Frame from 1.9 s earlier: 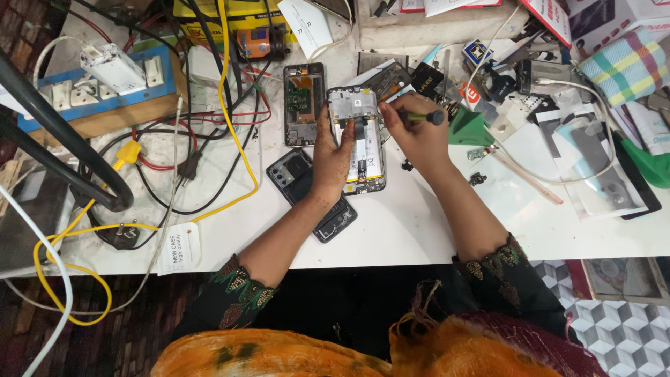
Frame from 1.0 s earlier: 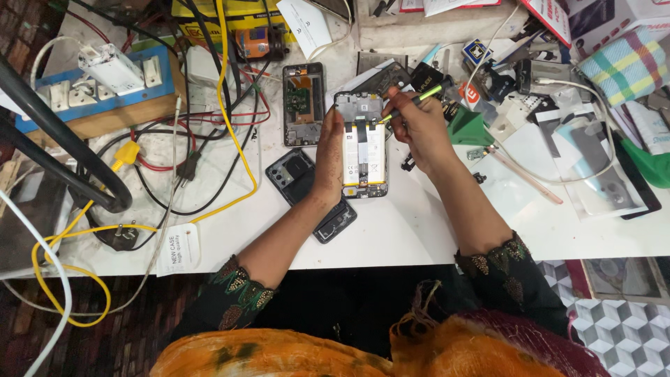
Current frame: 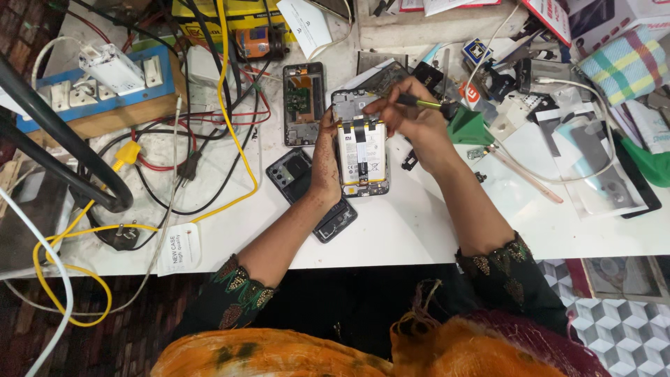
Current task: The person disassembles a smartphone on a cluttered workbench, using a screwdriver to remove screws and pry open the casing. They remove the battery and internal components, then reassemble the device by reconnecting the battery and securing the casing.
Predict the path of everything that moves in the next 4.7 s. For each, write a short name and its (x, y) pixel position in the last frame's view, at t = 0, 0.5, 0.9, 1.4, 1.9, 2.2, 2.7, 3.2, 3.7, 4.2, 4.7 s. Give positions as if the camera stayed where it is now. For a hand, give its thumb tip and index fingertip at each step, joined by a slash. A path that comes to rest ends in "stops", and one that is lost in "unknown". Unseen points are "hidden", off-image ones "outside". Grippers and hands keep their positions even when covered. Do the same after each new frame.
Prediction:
green and black screwdriver: (423, 104) (423, 110) (470, 94) (501, 78) (462, 99) (455, 101) (401, 119) (389, 121) (404, 126) (415, 111) (386, 125)
silver phone mid-frame: (361, 142) (360, 140) (359, 141) (358, 141) (359, 140) (358, 140) (354, 128) (353, 126) (353, 123) (353, 117) (349, 114)
white phone battery with yellow edges: (362, 152) (361, 149) (390, 97) (452, 108) (437, 117) (435, 121) (440, 123) stops
left hand: (333, 125)/(339, 104) (334, 121)/(342, 103) (336, 123)/(332, 106) (336, 124)/(334, 104) (338, 123)/(334, 104) (335, 121)/(331, 104) (331, 116)/(326, 92) (333, 117)/(320, 90) (363, 143)/(317, 87) (371, 143)/(313, 89) (371, 140)/(310, 92)
right hand: (382, 111)/(393, 100) (378, 129)/(396, 107) (427, 84)/(450, 75) (472, 77)/(490, 67) (460, 93)/(468, 81) (464, 80)/(471, 76) (376, 111)/(393, 107) (369, 114)/(381, 110) (370, 130)/(391, 115) (389, 100)/(413, 94) (354, 155)/(394, 104)

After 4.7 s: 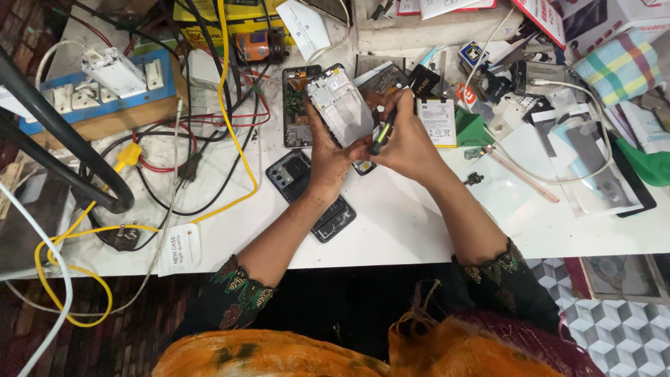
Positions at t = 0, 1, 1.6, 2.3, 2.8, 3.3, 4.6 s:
green and black screwdriver: (385, 128) (381, 127) (382, 122) (389, 117) (416, 100) (432, 92) (418, 97)
silver phone mid-frame: (348, 117) (358, 115) (360, 116) (366, 110) (390, 87) (405, 79) (395, 89)
black phone display panel: hidden (341, 111) (345, 114) (346, 120) (353, 121) (347, 120) (320, 107)
left hand: (370, 142)/(310, 96) (336, 124)/(335, 101) (342, 124)/(351, 104) (342, 124)/(346, 104) (338, 119)/(349, 102) (331, 118)/(349, 109) (300, 100)/(319, 91)
right hand: (353, 158)/(392, 107) (353, 147)/(392, 104) (351, 141)/(391, 105) (357, 133)/(394, 105) (382, 105)/(421, 85) (401, 92)/(436, 82) (392, 102)/(423, 87)

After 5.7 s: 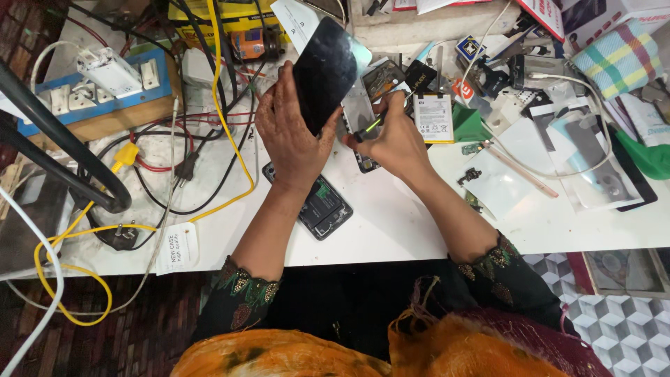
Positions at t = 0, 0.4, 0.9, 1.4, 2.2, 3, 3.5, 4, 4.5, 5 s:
green and black screwdriver: (375, 123) (374, 124) (374, 124) (357, 140) (403, 111) (468, 94) (449, 98) (439, 96) (407, 109) (381, 126)
silver phone mid-frame: (360, 117) (359, 121) (360, 122) (345, 146) (354, 170) stops
black phone display panel: (326, 75) (328, 78) (333, 80) (318, 74) (335, 80) (382, 75) (372, 103) (368, 110) (339, 94) (317, 104)
left hand: (339, 110)/(287, 70) (341, 112)/(266, 91) (345, 112)/(280, 87) (337, 105)/(267, 80) (349, 117)/(288, 78) (276, 88)/(300, 104) (298, 94)/(341, 110) (352, 129)/(354, 108) (330, 111)/(327, 92) (304, 110)/(322, 82)
right hand: (346, 143)/(387, 105) (345, 144)/(384, 105) (345, 144)/(385, 106) (344, 166)/(363, 127) (377, 94)/(400, 91) (424, 80)/(451, 75) (405, 90)/(437, 83) (416, 71)/(434, 82) (393, 85)/(401, 100) (362, 117)/(373, 111)

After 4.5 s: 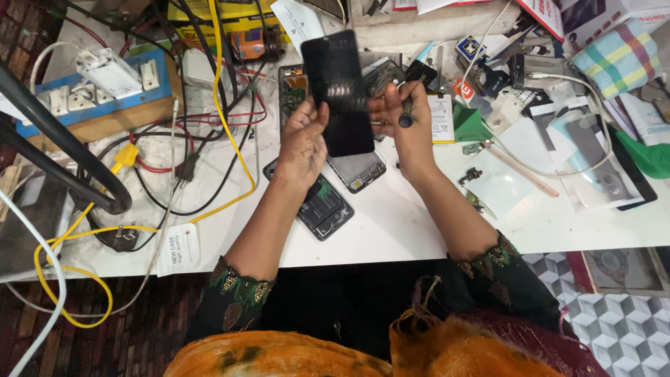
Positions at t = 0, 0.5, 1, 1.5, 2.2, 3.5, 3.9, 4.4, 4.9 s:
green and black screwdriver: (406, 109) (380, 125) (360, 141) (362, 137) (451, 91) (395, 115) (387, 117) (385, 112) (386, 109)
black phone display panel: (338, 94) (317, 104) (308, 114) (311, 113) (428, 70) (435, 90) stops
left hand: (330, 111)/(327, 93) (303, 111)/(321, 82) (306, 116)/(324, 109) (312, 105)/(331, 88) (314, 103)/(339, 88) (307, 101)/(328, 100) (315, 99)/(327, 105) (311, 95)/(329, 103) (310, 97)/(321, 104)
right hand: (392, 85)/(400, 99) (361, 116)/(373, 111) (322, 165)/(357, 127) (321, 162)/(361, 125) (426, 110)/(464, 79) (367, 123)/(389, 109) (360, 128)/(379, 121) (356, 123)/(377, 116) (381, 110)/(382, 105)

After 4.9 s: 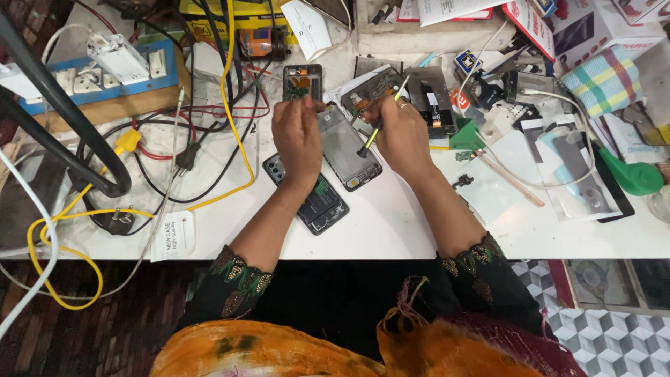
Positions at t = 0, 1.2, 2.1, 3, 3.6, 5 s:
green and black screwdriver: (383, 117) (390, 125) (401, 111) (391, 113) (393, 112) (404, 123)
silver phone mid-frame: (348, 148) (348, 148) (346, 147) (343, 144) (343, 143) (331, 153)
small phone motherboard: (363, 126) (363, 126) (363, 126) (370, 129) (375, 134) (382, 148)
left hand: (310, 100)/(320, 108) (311, 123)/(296, 106) (310, 108)/(308, 110) (308, 109)/(307, 108) (307, 109)/(309, 109) (312, 108)/(313, 106)
right hand: (378, 118)/(380, 114) (374, 121)/(389, 120) (391, 120)/(402, 103) (370, 127)/(390, 106) (389, 121)/(395, 101) (388, 135)/(400, 117)

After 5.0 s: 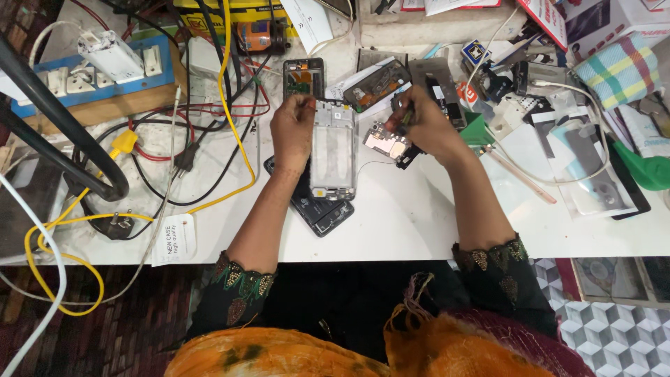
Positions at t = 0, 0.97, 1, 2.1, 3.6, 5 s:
silver phone mid-frame: (333, 149) (329, 151) (329, 151) (341, 144) (346, 146) (347, 144)
left hand: (313, 101)/(314, 100) (321, 107)/(320, 94) (323, 107)/(322, 93) (303, 118)/(300, 103) (328, 189)/(306, 150) (329, 186)/(313, 156)
right hand: (390, 127)/(402, 109) (377, 116)/(396, 106) (376, 112)/(396, 103) (381, 114)/(396, 99) (388, 119)/(399, 99) (381, 111)/(401, 96)

